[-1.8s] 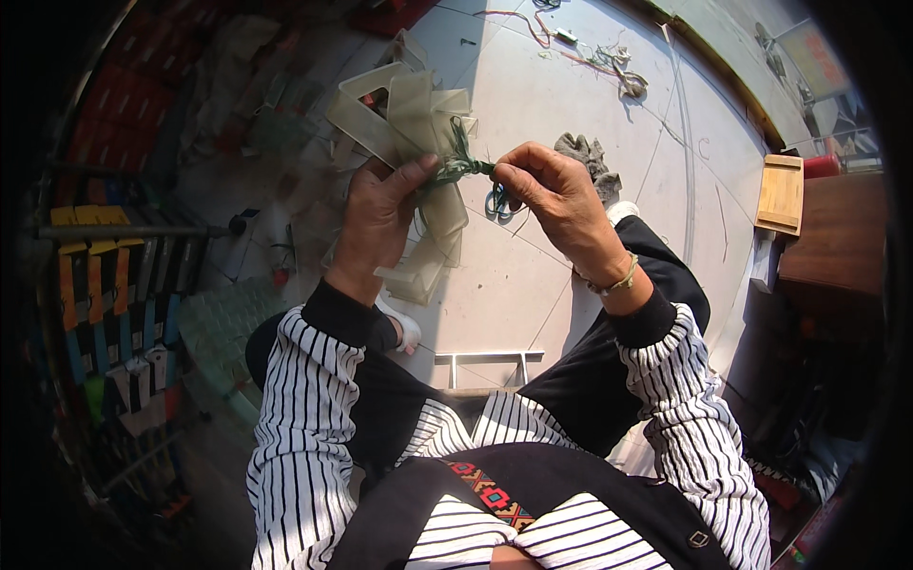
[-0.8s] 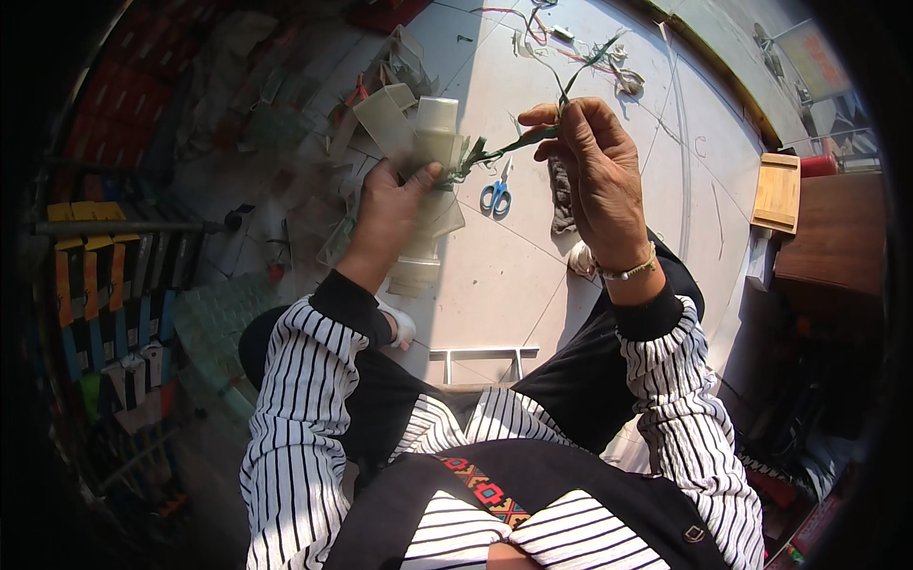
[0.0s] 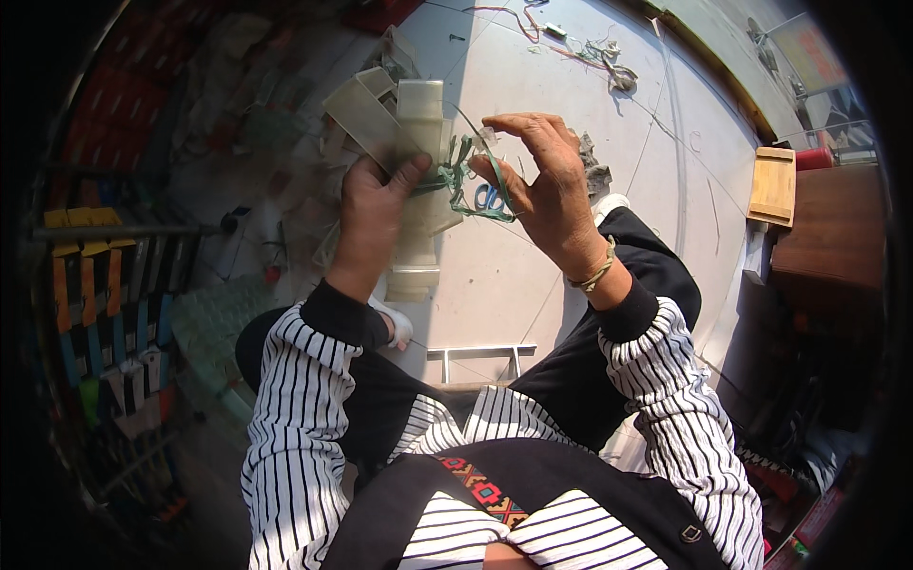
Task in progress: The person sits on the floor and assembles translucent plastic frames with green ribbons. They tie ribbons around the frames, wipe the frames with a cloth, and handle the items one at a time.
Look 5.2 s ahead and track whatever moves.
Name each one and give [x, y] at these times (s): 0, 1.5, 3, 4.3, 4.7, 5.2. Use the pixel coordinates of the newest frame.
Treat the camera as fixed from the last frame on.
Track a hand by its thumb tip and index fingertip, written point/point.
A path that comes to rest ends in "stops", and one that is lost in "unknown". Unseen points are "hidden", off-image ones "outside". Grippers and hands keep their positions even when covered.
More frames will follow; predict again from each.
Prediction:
bundle of translucent plastic frames: [414, 185] [420, 173] [431, 156] [450, 202] [437, 197] [401, 191]
green ribbon: [465, 188] [472, 171] [478, 185] [487, 196] [470, 175] [480, 166]
left hand: [426, 156]/[423, 148] [438, 160]/[417, 147] [451, 157]/[421, 136] [460, 201]/[459, 183] [437, 171]/[442, 151] [404, 146]/[427, 143]
right hand: [478, 163]/[497, 124] [513, 146]/[520, 128] [467, 240]/[474, 234] [514, 194]/[507, 169] [495, 168]/[495, 155] [540, 130]/[530, 128]

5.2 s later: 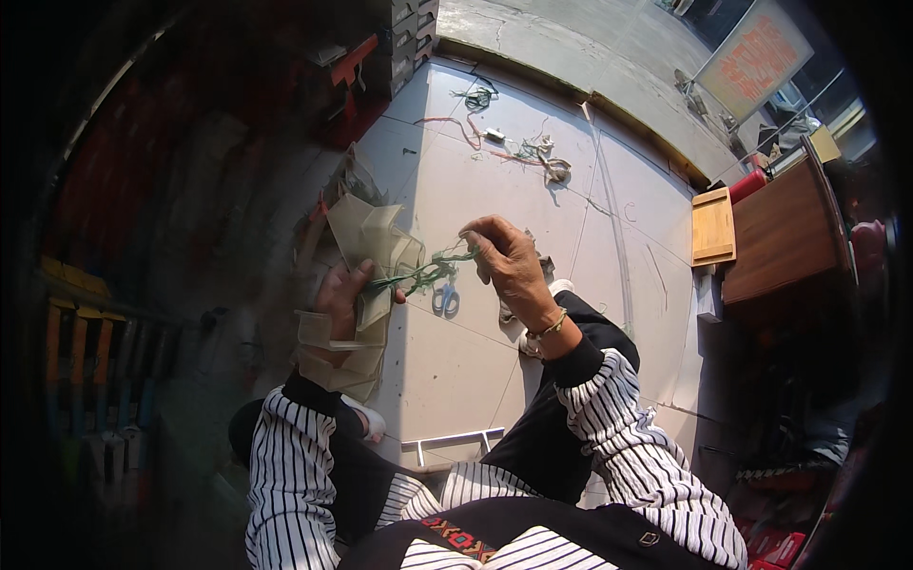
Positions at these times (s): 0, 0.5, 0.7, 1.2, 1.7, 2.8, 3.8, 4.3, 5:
bundle of translucent plastic frames: [364, 296] [367, 292] [367, 294] [361, 296] [387, 319] [396, 293] [384, 294] [395, 300] [392, 309]
green ribbon: [425, 272] [411, 283] [413, 286] [417, 277] [440, 274] [435, 272] [425, 288] [419, 292] [428, 282]
left hand: [364, 259]/[383, 256] [370, 256]/[379, 250] [365, 252]/[377, 248] [362, 246]/[379, 254] [412, 280]/[423, 284] [421, 283]/[402, 254] [405, 270]/[384, 254] [411, 278]/[405, 262] [404, 273]/[408, 267]
right hand: [470, 237]/[464, 236] [507, 210]/[512, 195] [470, 244]/[469, 232] [433, 283]/[433, 279] [462, 253]/[458, 244] [453, 268]/[455, 255] [433, 280]/[437, 277] [431, 282]/[427, 284] [447, 264]/[446, 260]

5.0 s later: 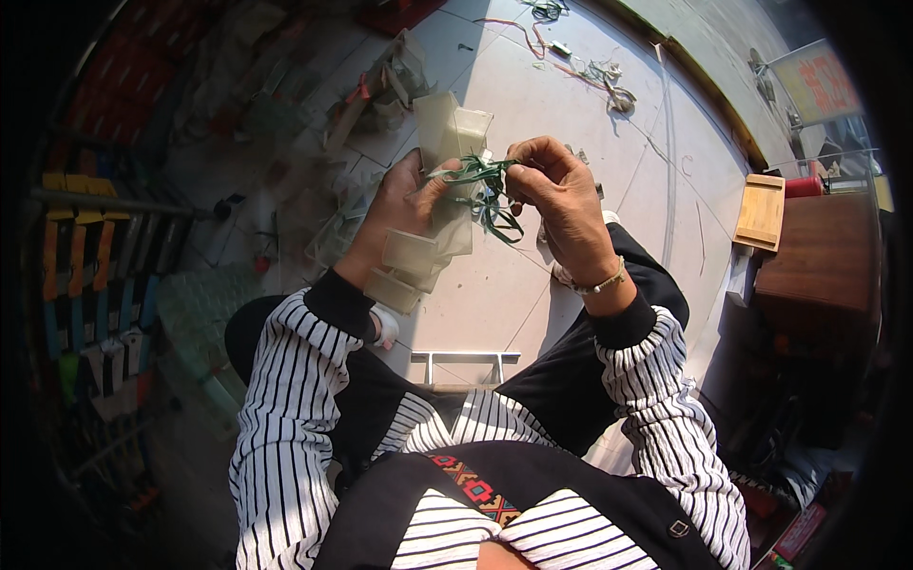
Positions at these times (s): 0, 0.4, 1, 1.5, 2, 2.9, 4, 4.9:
bundle of translucent plastic frames: [435, 207] [424, 210] [437, 209] [400, 198] [344, 184] [481, 195] [511, 276] [463, 215]
green ribbon: [485, 182] [492, 174] [485, 150] [494, 150] [347, 119] [462, 137] [333, 168] [357, 181]
left hand: [458, 167]/[460, 161] [428, 156]/[436, 159] [439, 150]/[451, 163] [371, 135]/[413, 147] [310, 124]/[347, 128] [400, 122]/[397, 145] [298, 145]/[315, 149] [350, 160]/[365, 161]
right hand: [514, 165]/[512, 161] [576, 133]/[571, 130] [495, 162]/[492, 158] [575, 125]/[553, 113] [609, 121]/[608, 129] [483, 177]/[475, 153] [503, 287]/[514, 281] [441, 210]/[437, 164]

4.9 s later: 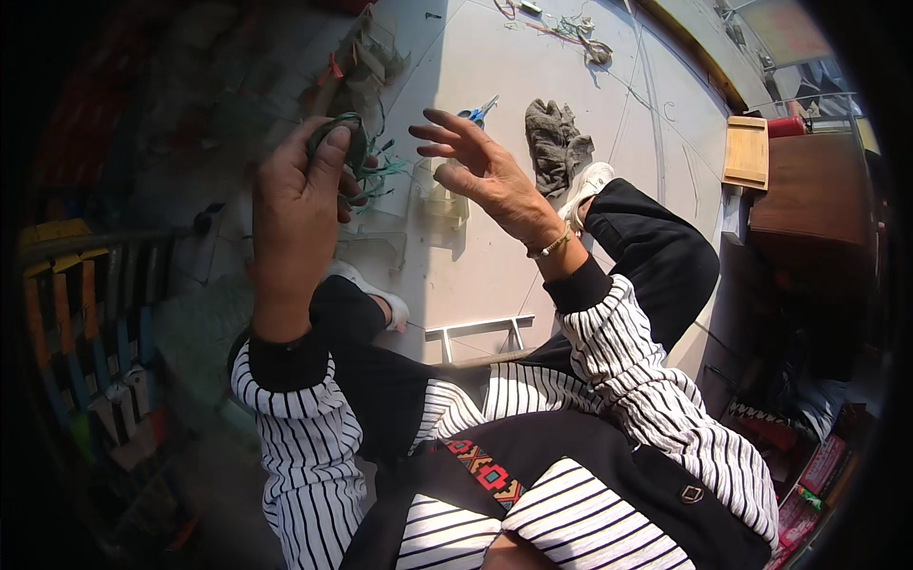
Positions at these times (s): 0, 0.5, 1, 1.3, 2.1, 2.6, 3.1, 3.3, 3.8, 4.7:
green ribbon: [357, 157] [763, 215] [702, 350] [702, 350] hidden hidden hidden hidden hidden hidden
single translucent plastic frame: hidden hidden hidden hidden hidden hidden hidden hidden [477, 217] [357, 156]
left hand: [350, 133]/[363, 133] [297, 168]/[312, 160] [312, 159]/[329, 152] [319, 143]/[335, 169] [270, 126]/[253, 99] [317, 169]/[282, 139] [337, 190]/[313, 161] [335, 190]/[316, 161] [352, 188]/[337, 166] [368, 191]/[351, 176]
right hand: [449, 176]/[434, 131] [727, 178]/[721, 173] [659, 297]/[670, 285] [722, 288]/[707, 299] [583, 134]/[581, 118] [555, 178]/[579, 169] [559, 163]/[568, 158] [495, 169]/[501, 176] [482, 198]/[481, 203] [555, 192]/[574, 201]

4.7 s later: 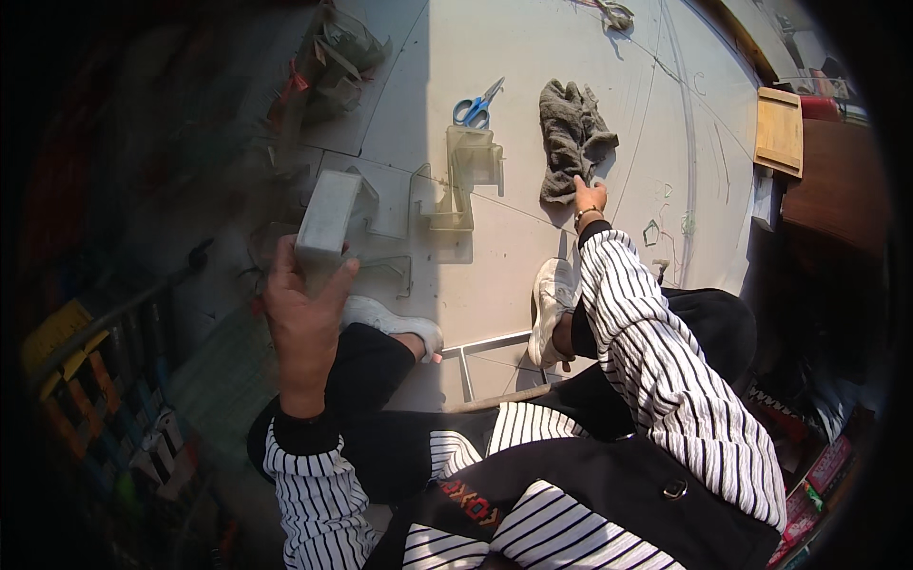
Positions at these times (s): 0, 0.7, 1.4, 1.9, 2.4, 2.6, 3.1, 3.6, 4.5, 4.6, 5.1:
gray cloth: [573, 138] [641, 133] [485, 160] [616, 82] [547, 123] [614, 80] [585, 137] [565, 153] [557, 202] [570, 178] [614, 97]
single translucent plastic frame: [331, 217] [419, 175] [433, 147] [446, 120] [548, 157] [580, 172] [526, 128] [486, 128] [323, 102] [382, 122] [426, 146]
left hand: [351, 261]/[329, 242] [439, 213]/[417, 195] [515, 254]/[529, 234] [456, 182]/[469, 155] [510, 215]/[525, 204] [552, 250]/[591, 247] [496, 193]/[501, 99] [470, 178]/[461, 105] [387, 141]/[317, 96] [399, 154]/[338, 103] [438, 182]/[400, 118]
right hand: [570, 177]/[591, 184] [704, 114]/[696, 106] [469, 80]/[431, 100] [684, 50]/[615, 28] [555, 62]/[495, 64] [637, 42]/[581, 48] [578, 69]/[549, 50] [553, 117]/[529, 73] [524, 121]/[531, 106] [556, 101]/[557, 91] [642, 55]/[609, 59]

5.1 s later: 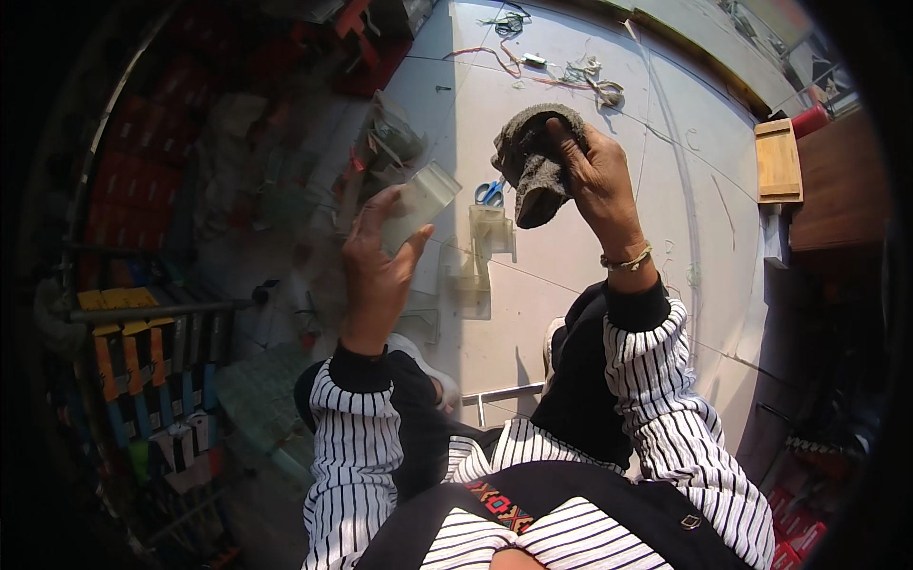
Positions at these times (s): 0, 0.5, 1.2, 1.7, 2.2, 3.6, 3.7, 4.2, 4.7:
gray cloth: [539, 160] [522, 167] [470, 206] [490, 233] [519, 188] [480, 249] [483, 254] [475, 247] [509, 220]
single translucent plastic frame: [418, 204] [420, 201] [430, 215] [458, 225] [451, 212] [446, 208] [446, 207] [449, 213] [444, 201]
left hand: [427, 227]/[402, 187] [429, 225]/[406, 186] [447, 235]/[426, 193] [453, 252]/[446, 206] [454, 251]/[435, 209] [432, 234]/[422, 182] [434, 234]/[425, 182] [429, 239]/[428, 187] [447, 227]/[425, 185]
right hand: [549, 124]/[542, 133] [567, 111]/[534, 133] [511, 163]/[474, 180] [490, 207]/[488, 182] [546, 129]/[546, 118] [471, 192]/[449, 215] [476, 182]/[450, 205] [479, 184]/[439, 202] [496, 158]/[501, 175]

